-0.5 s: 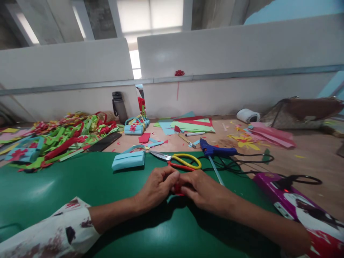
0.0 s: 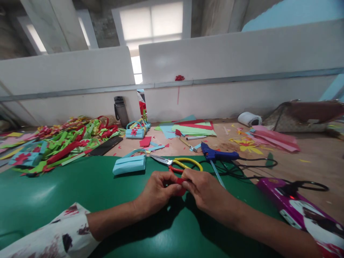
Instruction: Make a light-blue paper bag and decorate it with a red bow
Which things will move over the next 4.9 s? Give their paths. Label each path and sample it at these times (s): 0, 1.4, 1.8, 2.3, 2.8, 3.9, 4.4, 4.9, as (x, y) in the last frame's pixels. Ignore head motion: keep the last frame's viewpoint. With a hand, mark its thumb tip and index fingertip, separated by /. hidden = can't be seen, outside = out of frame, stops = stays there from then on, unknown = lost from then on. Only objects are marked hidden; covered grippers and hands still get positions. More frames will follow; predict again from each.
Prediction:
small red paper piece: (180, 187) (179, 180) (181, 179) (181, 182) (182, 184) (181, 185) (179, 182) (181, 180)
left hand: (186, 186)/(182, 188) (184, 180)/(174, 180) (183, 179)/(176, 182) (185, 181)/(180, 183) (180, 179)/(180, 181) (184, 185)/(181, 179) (183, 182)/(181, 176) (185, 182)/(181, 183)
right hand: (184, 182)/(185, 189) (178, 176)/(187, 184) (178, 176)/(185, 182) (179, 176)/(187, 183) (179, 173)/(181, 183) (180, 172)/(181, 183) (180, 176)/(179, 178) (184, 168)/(188, 179)

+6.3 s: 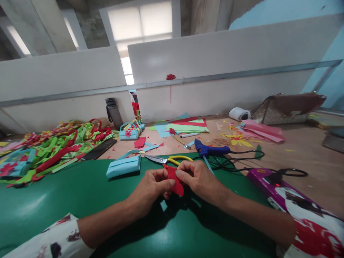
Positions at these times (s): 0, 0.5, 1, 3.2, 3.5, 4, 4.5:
small red paper piece: (175, 181) (163, 165) (161, 161) (160, 137) stops
scissors with red and yellow handles: (167, 161) (172, 162) (169, 166) (199, 164) (198, 163) (200, 164) (201, 166)
left hand: (178, 182)/(178, 184) (167, 166)/(164, 167) (162, 159)/(153, 163) (161, 135)/(161, 136) stops
right hand: (177, 172)/(180, 181) (182, 161)/(182, 163) (179, 169)/(170, 161) (203, 166)/(196, 174) (200, 170)/(195, 175) (197, 171)/(193, 176) (199, 179)/(193, 172)

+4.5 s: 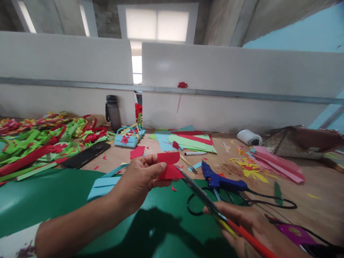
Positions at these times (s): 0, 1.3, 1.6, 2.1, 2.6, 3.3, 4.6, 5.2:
right hand: (214, 235)/(203, 215) (221, 233)/(205, 220) (216, 233)/(203, 219) (215, 237)/(202, 219) (214, 236)/(203, 222) (216, 231)/(205, 226) (219, 240)/(206, 226) (219, 245)/(215, 241)

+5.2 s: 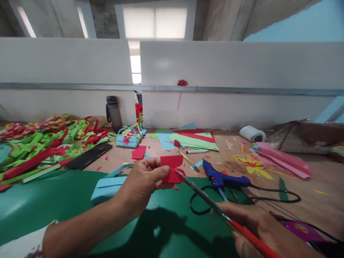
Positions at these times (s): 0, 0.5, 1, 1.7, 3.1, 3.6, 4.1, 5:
small red paper piece: (172, 169) (172, 169) (173, 170) (173, 171) (165, 166) (170, 161) (169, 159) (172, 165)
left hand: (176, 166)/(168, 168) (176, 167)/(169, 169) (176, 168)/(169, 169) (178, 170)/(170, 171) (168, 168)/(160, 173) (173, 166)/(165, 170) (173, 165)/(165, 167) (178, 170)/(175, 173)
right hand: (223, 244)/(218, 239) (224, 242)/(218, 233) (222, 246)/(217, 236) (231, 255)/(218, 238) (236, 250)/(213, 219) unknown

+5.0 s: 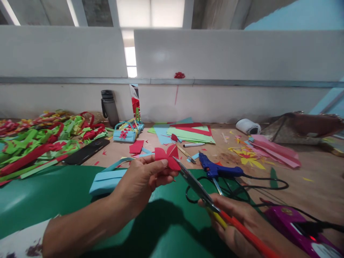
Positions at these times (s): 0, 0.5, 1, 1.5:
right hand: (216, 217)/(195, 210) (218, 226)/(194, 209) (209, 224)/(198, 220) (212, 225)/(196, 208)

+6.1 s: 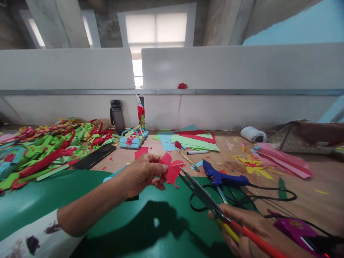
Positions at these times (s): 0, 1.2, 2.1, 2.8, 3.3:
left hand: (171, 169)/(166, 171) (173, 176)/(169, 179) stops
right hand: (229, 233)/(211, 229) (220, 237)/(208, 232) (217, 240)/(211, 241) (220, 242)/(212, 241) (220, 241)/(211, 240)

